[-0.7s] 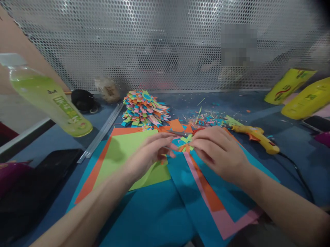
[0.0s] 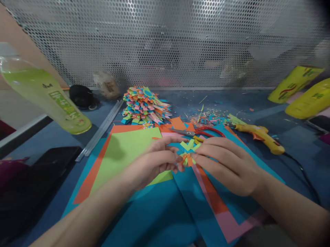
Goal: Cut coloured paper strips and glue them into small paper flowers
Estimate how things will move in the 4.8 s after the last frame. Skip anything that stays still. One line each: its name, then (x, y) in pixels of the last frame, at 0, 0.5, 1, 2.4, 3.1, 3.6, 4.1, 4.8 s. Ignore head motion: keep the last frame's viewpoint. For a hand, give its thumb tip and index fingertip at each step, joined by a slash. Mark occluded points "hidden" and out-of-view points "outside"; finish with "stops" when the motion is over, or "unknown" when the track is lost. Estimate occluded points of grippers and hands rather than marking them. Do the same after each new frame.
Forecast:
small multicoloured paper flower: (188, 155) (188, 154) (188, 156) (188, 157) (186, 157) (187, 158) (190, 138) (168, 175)
left hand: (182, 160)/(186, 142) (181, 158)/(185, 141) (181, 160)/(185, 141) (182, 157)/(185, 141) (182, 147)/(184, 129) (181, 148)/(184, 133) (172, 144)/(173, 134) (161, 139)/(161, 124)
right hand: (204, 164)/(194, 164) (203, 164)/(194, 162) (204, 169)/(194, 166) (203, 170)/(194, 170) (189, 157)/(191, 152) (189, 157)/(191, 152) (195, 143)/(197, 141) (190, 162)/(184, 149)

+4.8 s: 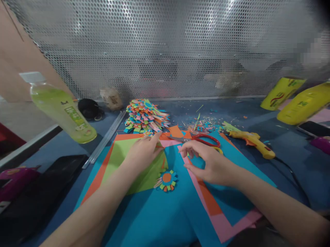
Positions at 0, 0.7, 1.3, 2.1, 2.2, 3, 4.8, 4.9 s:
yellow hot glue gun: (254, 140) (254, 140) (254, 140) (254, 140) (254, 140) (254, 140) (248, 137) (252, 128)
left hand: (161, 147)/(161, 133) (160, 144)/(161, 137) (160, 144)/(161, 135) (161, 145)/(156, 122) (160, 143)/(156, 121) (156, 148)/(157, 126) (157, 140)/(159, 139) (159, 139)/(160, 139)
right hand: (187, 167)/(181, 155) (172, 190)/(165, 175) (188, 152)/(181, 146) (189, 152)/(184, 149) (189, 153)/(184, 150) (186, 156)/(181, 154) (236, 131)/(257, 138) (243, 124)/(258, 133)

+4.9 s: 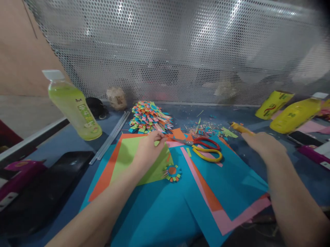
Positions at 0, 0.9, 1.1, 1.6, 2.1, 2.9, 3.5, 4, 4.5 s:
yellow hot glue gun: (249, 133) (202, 136) (203, 135) (202, 135) (202, 135) (203, 135) (203, 135) (212, 126) (259, 145)
left hand: (165, 139)/(166, 139) (174, 137)/(172, 139) stops
right hand: (241, 129)/(254, 139) (205, 147)/(211, 138) (205, 147)/(211, 137) (205, 147)/(209, 138) (205, 146)/(208, 139) (205, 145)/(208, 139) (203, 145)/(208, 138) (211, 138)/(220, 130) (253, 144)/(264, 143)

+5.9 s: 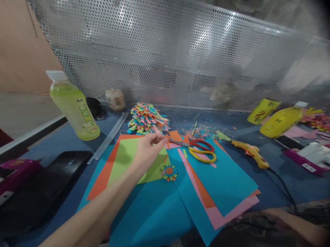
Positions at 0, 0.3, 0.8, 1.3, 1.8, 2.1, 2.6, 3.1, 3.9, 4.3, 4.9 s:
small multicoloured paper flower: (169, 172) (169, 172) (169, 172) (173, 174) (181, 189) (186, 190) (180, 153) (184, 151) (182, 153) stops
orange paper strip: (168, 143) (169, 144) (169, 145) (169, 147) (165, 143) (167, 143) (160, 140) (170, 144) (174, 145) (175, 145) (178, 147)
left hand: (168, 139)/(166, 140) (169, 140)/(167, 142) (169, 140)/(168, 142) (168, 140)/(167, 142) (165, 137)/(165, 139) (167, 139)/(166, 141) (160, 135)/(159, 135) (168, 140)/(167, 140) (171, 141)/(169, 144) (172, 140)/(171, 143) (174, 143)/(174, 144)

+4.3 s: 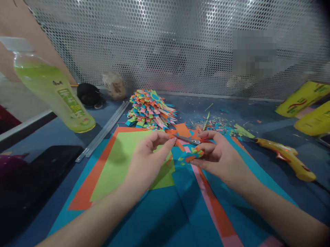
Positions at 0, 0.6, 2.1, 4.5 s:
small multicoloured paper flower: (190, 156) (192, 158) (205, 173) (198, 175)
orange paper strip: (180, 145) (185, 150) (188, 192) (181, 196)
left hand: (177, 138)/(175, 142) (179, 144)/(179, 145) (177, 150)/(177, 135) (190, 161)/(190, 146)
right hand: (190, 161)/(200, 139) (192, 163)/(196, 156) (214, 175)/(210, 181) (214, 176)/(203, 183)

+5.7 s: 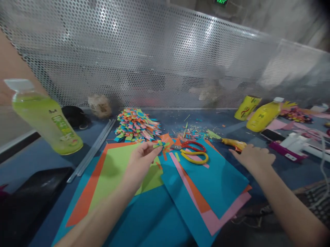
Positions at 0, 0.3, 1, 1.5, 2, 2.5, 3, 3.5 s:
small multicoloured paper flower: (164, 145) (163, 148) (153, 143) (154, 145) stops
yellow hot glue gun: (239, 145) (227, 143) (186, 133) (188, 135) (188, 137) (188, 137) (186, 138) (185, 138)
left hand: (165, 146)/(159, 150) (163, 147)/(159, 149) (152, 143)/(147, 146) (154, 145)/(150, 149) stops

